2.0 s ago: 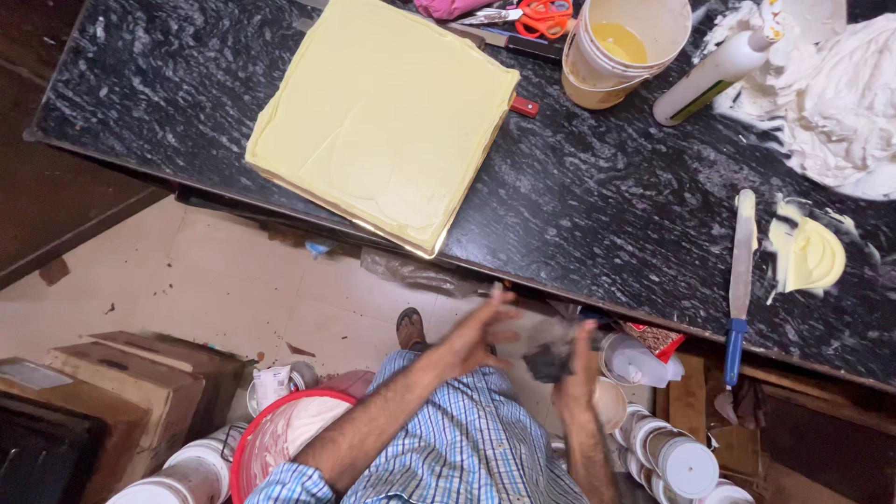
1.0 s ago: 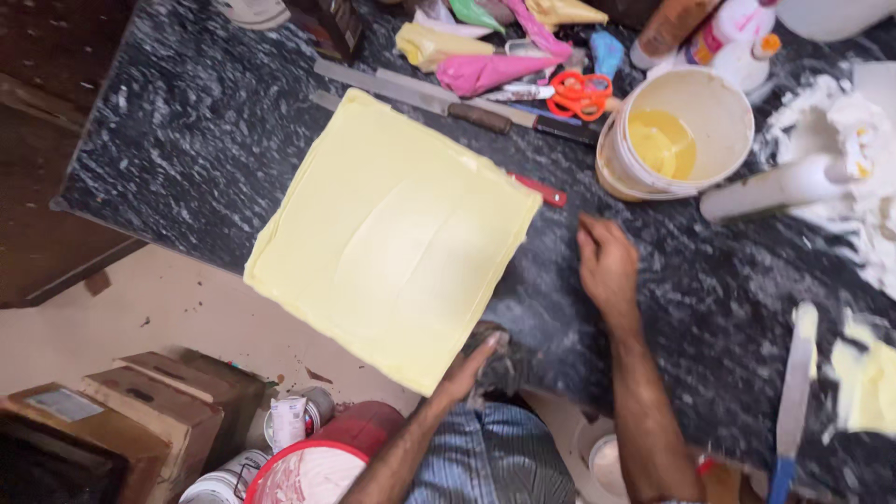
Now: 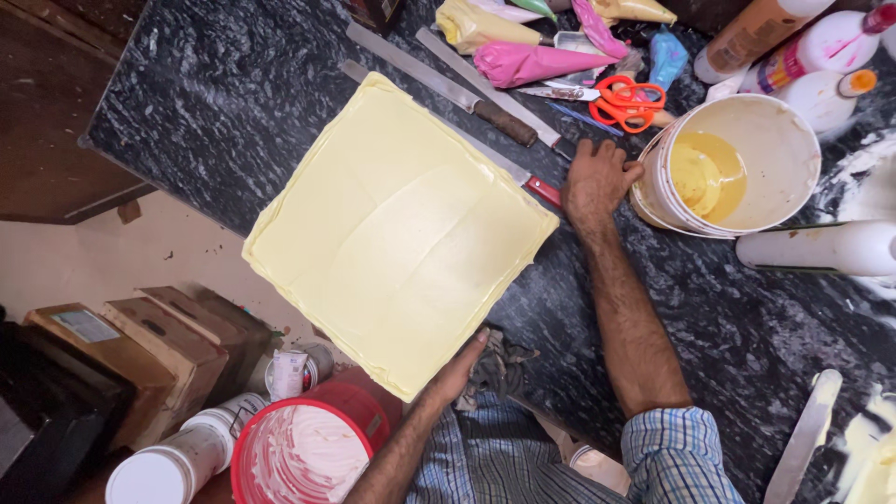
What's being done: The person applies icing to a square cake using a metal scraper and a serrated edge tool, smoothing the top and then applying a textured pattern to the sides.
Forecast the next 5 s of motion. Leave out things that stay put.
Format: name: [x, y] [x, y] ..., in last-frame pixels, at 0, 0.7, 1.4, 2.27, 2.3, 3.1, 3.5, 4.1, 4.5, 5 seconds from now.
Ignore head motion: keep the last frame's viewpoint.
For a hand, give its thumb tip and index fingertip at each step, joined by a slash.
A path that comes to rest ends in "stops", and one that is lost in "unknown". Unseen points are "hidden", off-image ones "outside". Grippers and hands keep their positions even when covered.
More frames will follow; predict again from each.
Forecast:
grey wiping cloth: [496, 370] [504, 392] [531, 429] [456, 446] [445, 433] [254, 175] stops
long black-handled knife: [515, 108] [583, 375] outside outside outside [379, 444] [296, 471] [646, 470] [614, 456] [586, 459]
left hand: [484, 334]/[477, 319] [517, 394]/[527, 388] [556, 446]/[556, 427] [470, 459]/[468, 449] [454, 439]/[455, 433] [255, 489]/[285, 444] [278, 388]/[287, 384] [382, 337]/[385, 296] [346, 312]/[351, 264] [352, 320]/[353, 270]
right hand: [583, 158]/[588, 146] [563, 468]/[566, 457] outside outside outside outside outside outside/[605, 496] [595, 501]/[630, 460] [583, 494]/[617, 455]

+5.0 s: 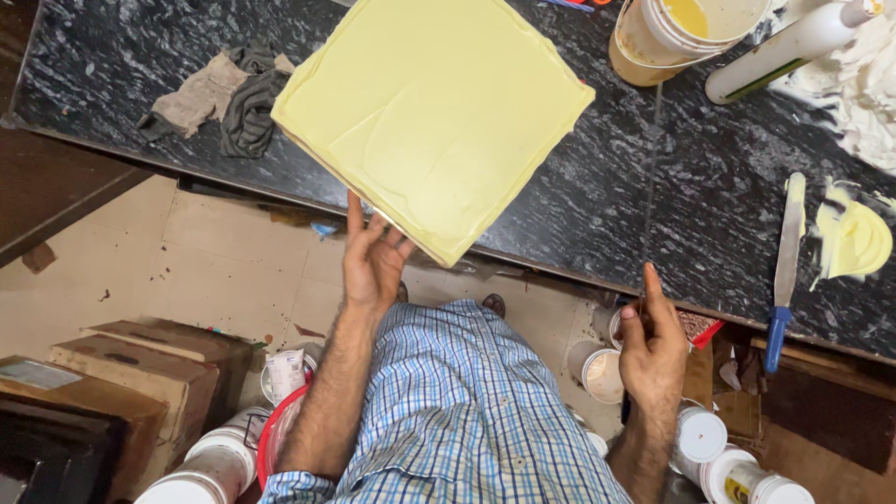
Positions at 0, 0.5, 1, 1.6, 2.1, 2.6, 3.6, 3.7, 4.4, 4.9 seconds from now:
square yellow iced cake on board: [434, 106] [429, 103] [437, 105] [433, 102] [435, 104] [434, 99] [426, 102] [427, 102] [458, 115] [458, 115]
long black-handled knife: [647, 249] [650, 250] [625, 246] [632, 262] [624, 266] [623, 272] [627, 229] [624, 225] [630, 204] [665, 201]
left hand: [377, 225]/[356, 186] [382, 236]/[356, 188] [377, 236]/[353, 184] [383, 237]/[350, 184] [390, 241]/[356, 184] [392, 242]/[358, 186] [381, 242]/[348, 187] [379, 240]/[348, 186] [435, 307]/[431, 271] outside
right hand: [627, 312]/[649, 267] [626, 309]/[652, 265] [614, 294]/[634, 257] [617, 302]/[643, 265] [611, 306]/[636, 271] [612, 309]/[641, 276] [618, 287]/[638, 250] [617, 279]/[635, 242] [625, 237]/[638, 216] [756, 426]/[756, 385]

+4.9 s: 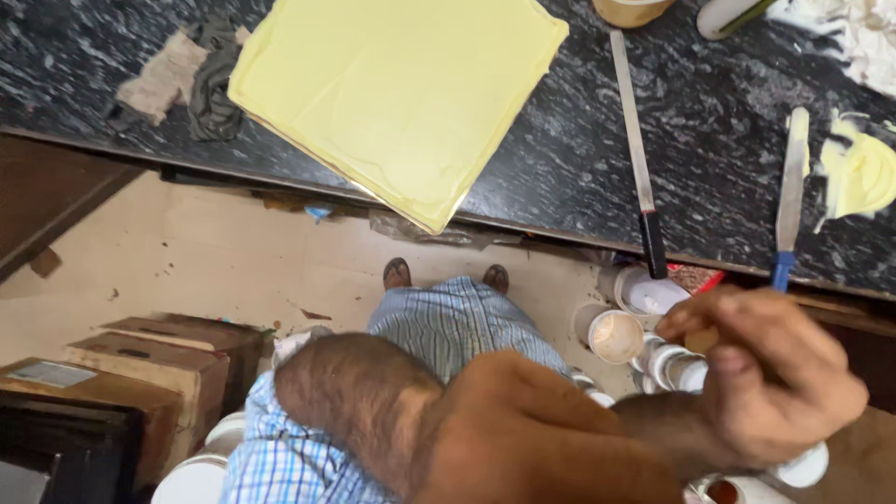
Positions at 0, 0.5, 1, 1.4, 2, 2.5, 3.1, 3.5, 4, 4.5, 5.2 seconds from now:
long black-handled knife: [637, 157] [637, 157] [637, 157] [637, 157] [637, 157] [637, 157] [637, 157] [632, 134] [611, 148] [615, 144] [579, 139]
left hand: [602, 490]/[629, 479] outside outside outside [794, 364]/[801, 347] [764, 388]/[769, 375] [458, 277]/[462, 255] [383, 218]/[360, 186] [359, 196]/[332, 153] [371, 206]/[335, 158] [373, 209]/[350, 160]
right hand: [716, 341]/[714, 300] [684, 337]/[686, 320] [648, 319]/[651, 309] [643, 259]/[646, 251] [661, 177]/[663, 169] [681, 191]/[681, 175] [656, 248]/[656, 222] [625, 227]/[647, 198] [623, 237]/[643, 187] [617, 216]/[618, 200] [600, 205]/[607, 171]

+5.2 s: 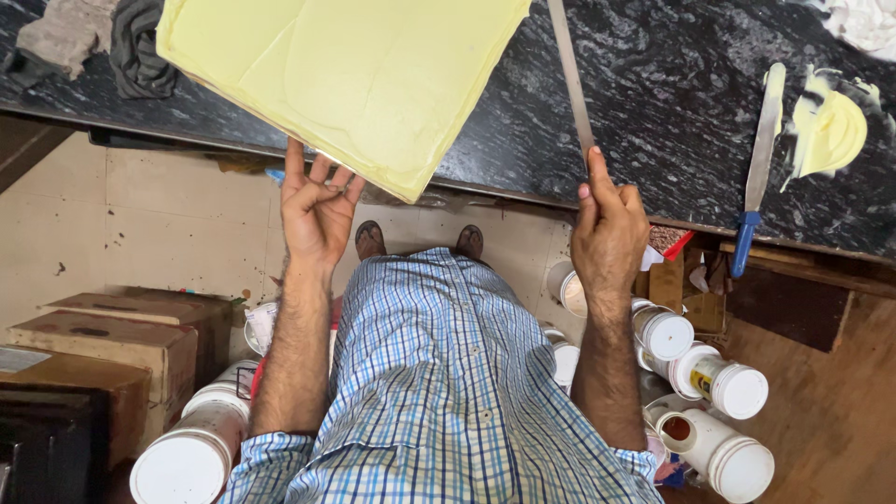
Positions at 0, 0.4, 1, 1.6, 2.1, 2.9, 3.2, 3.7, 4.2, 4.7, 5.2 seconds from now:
square yellow iced cake on board: [350, 39] [349, 46] [376, 39] [365, 46] [360, 60] [374, 45] [373, 49] [360, 53] [383, 50] [399, 59] [381, 34]
long black-handled knife: [585, 140] [524, 157] [602, 143] [591, 142] [448, 184] [590, 141] [537, 139] [426, 165] [587, 147] [491, 171] [579, 121]
left hand: [329, 187]/[297, 123] [334, 189]/[299, 122] [365, 192]/[372, 155] [290, 174]/[325, 133] [307, 178]/[330, 135] [235, 159]/[321, 127] [256, 166]/[333, 129] [319, 175]/[385, 148] [220, 177]/[314, 133] [271, 181]/[353, 138] [242, 175]/[333, 130]
right hand: [584, 190]/[595, 153] [542, 214]/[543, 176] [574, 219]/[586, 169] [593, 192]/[600, 151] [493, 235]/[480, 197] [594, 194]/[599, 153] [554, 193]/[551, 153] [478, 221]/[462, 180] [592, 199]/[599, 160] [515, 227]/[507, 185] [579, 203]/[588, 160]

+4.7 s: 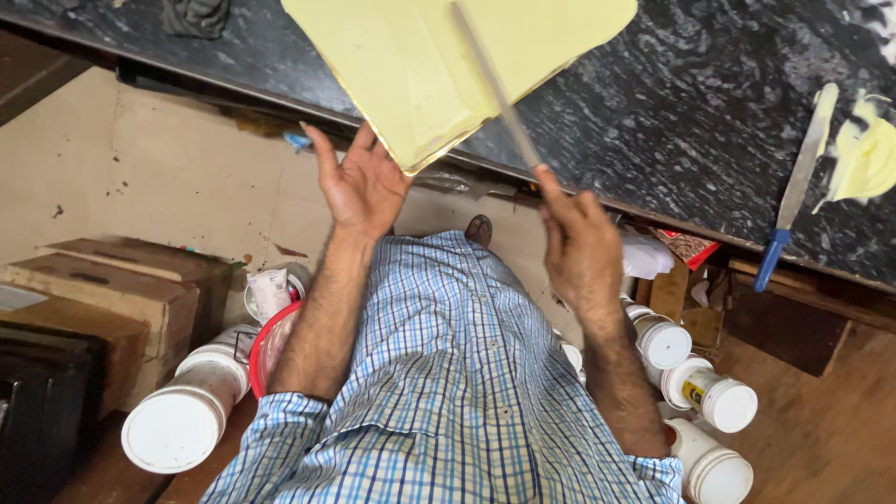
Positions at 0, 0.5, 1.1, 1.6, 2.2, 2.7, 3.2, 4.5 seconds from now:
square yellow iced cake on board: [451, 28] outside outside outside outside [444, 5] [453, 15] [449, 8]
long black-handled knife: [529, 154] [624, 116] [605, 186] [709, 102] [633, 30] [588, 38] [486, 70] [638, 71]
left hand: [304, 134]/[389, 104] [276, 124]/[371, 92] [252, 113]/[305, 67] [261, 134]/[340, 91] [248, 79]/[314, 45] [262, 75]/[318, 42] [274, 79]/[324, 44] [275, 74]/[325, 44]
right hand: [543, 214]/[542, 171] [609, 198]/[628, 155] [597, 220]/[629, 176] [661, 175]/[695, 128] [632, 88]/[643, 42] [599, 91]/[598, 47] [509, 124]/[498, 80] [639, 124]/[647, 84]

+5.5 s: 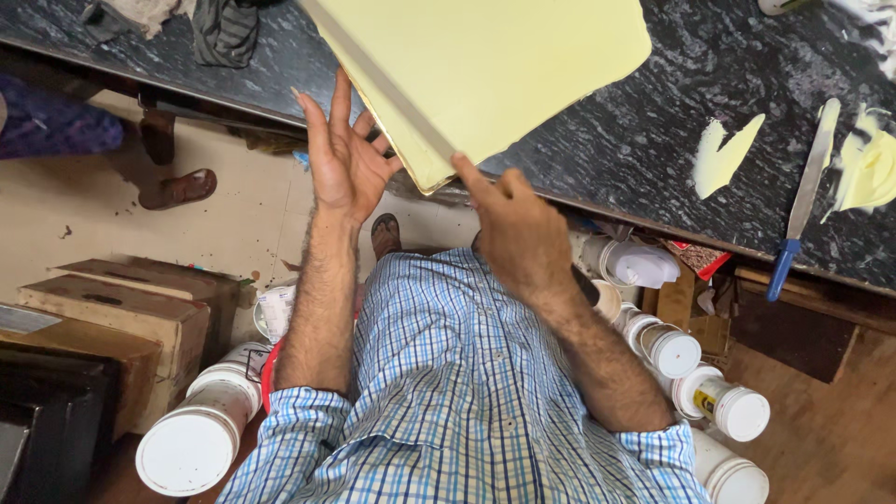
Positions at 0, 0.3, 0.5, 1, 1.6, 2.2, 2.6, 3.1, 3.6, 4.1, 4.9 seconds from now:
square yellow iced cake on board: [468, 39] [458, 33] [446, 32] [457, 44] [467, 46] [440, 13] [430, 9] [452, 40] [456, 60] [433, 20] [452, 9]
long black-handled knife: [445, 148] [519, 147] [639, 121] [586, 143] [454, 212] [612, 201] [648, 152] [625, 146] [510, 204] [681, 150] [661, 137]
left hand: [298, 106]/[345, 70] [286, 106]/[340, 71] [284, 105]/[338, 67] [290, 105]/[336, 69] [286, 111]/[340, 69] [287, 122]/[337, 78] [286, 119]/[339, 74] [290, 118]/[336, 74] [291, 123]/[334, 75] [334, 160]/[399, 127] [261, 120]/[353, 88]
right hand: [477, 201]/[463, 160] [541, 207]/[534, 160] [634, 175]/[648, 131] [595, 195]/[598, 154] [503, 259]/[487, 219] [593, 247]/[610, 207] [634, 205]/[655, 168] [628, 198]/[636, 159] [539, 252]/[530, 215] [648, 209]/[672, 175] [641, 196]/[666, 158]

